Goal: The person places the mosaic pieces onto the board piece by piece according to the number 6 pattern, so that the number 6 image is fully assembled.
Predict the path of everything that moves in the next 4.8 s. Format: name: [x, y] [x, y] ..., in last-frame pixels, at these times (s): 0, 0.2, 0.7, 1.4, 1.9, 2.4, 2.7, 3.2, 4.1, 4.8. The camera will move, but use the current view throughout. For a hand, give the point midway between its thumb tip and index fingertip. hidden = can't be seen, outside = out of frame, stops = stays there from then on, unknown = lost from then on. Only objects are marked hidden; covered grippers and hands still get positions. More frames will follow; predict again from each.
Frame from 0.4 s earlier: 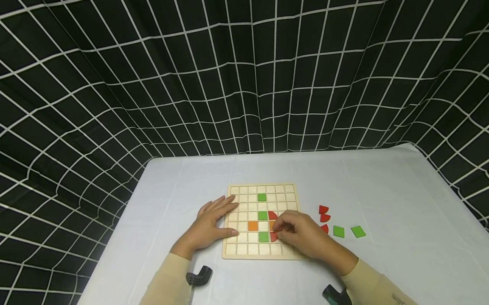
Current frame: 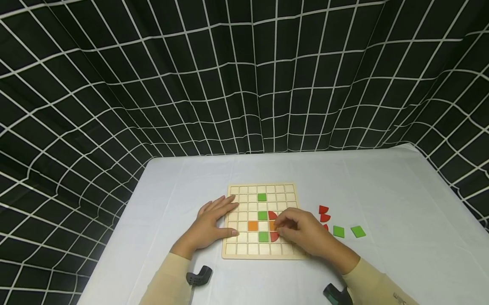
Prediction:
right hand: [282, 229] [283, 226] [289, 218] [303, 202] [314, 193] [323, 187] [327, 185] [329, 190] [323, 207] [328, 209]

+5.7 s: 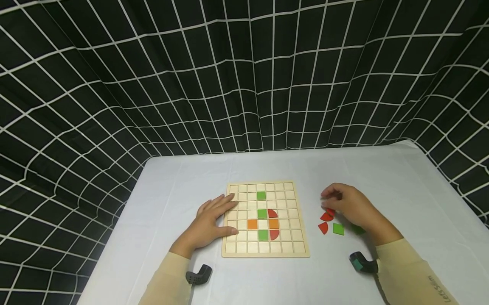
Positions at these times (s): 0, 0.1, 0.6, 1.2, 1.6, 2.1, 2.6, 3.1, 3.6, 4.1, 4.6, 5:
red quarter-circle mosaic piece: [329, 210] [327, 209] [321, 204] [321, 205] [320, 200] [319, 196] [318, 192] [310, 197] [302, 198] [290, 193] [276, 190] [271, 193]
right hand: [327, 201] [327, 198] [326, 196] [322, 208] [322, 202] [323, 195] [323, 191] [315, 194] [305, 196] [294, 191] [279, 188] [275, 190]

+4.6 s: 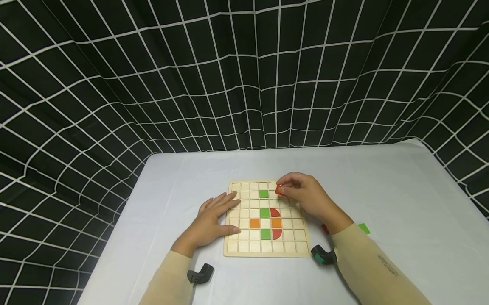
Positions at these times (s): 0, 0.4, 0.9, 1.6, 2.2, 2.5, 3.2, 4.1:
right hand: [283, 188] [278, 189] [276, 190] [277, 190] [276, 186] [279, 181] [293, 174] [323, 185]

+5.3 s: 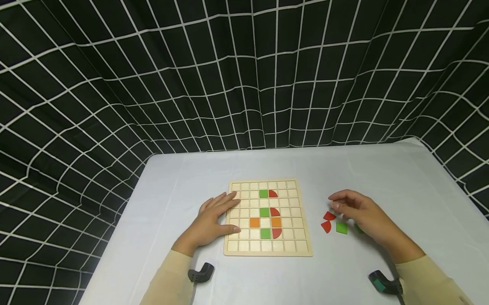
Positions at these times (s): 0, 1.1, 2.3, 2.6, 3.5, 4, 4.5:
right hand: [335, 202] [331, 218] [337, 224] [336, 221] [338, 220] [336, 216] [335, 213]

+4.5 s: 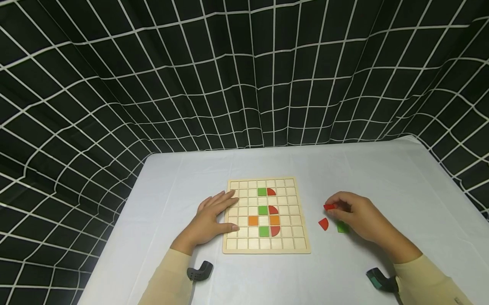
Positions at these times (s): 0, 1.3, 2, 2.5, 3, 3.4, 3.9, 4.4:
red quarter-circle mosaic piece: [330, 207] [309, 219] [287, 228] [269, 227] [254, 227] [249, 227] [251, 232] [252, 230]
right hand: [333, 210] [314, 222] [293, 230] [275, 228] [261, 226] stops

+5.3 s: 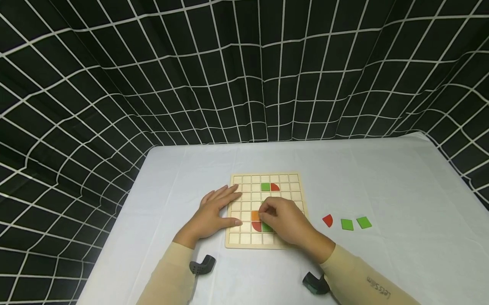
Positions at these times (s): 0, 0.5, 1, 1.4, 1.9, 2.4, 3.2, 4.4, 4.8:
right hand: [265, 217] [264, 207] [270, 200] [276, 196] [294, 184] [312, 178] [339, 180] [337, 197] [336, 203]

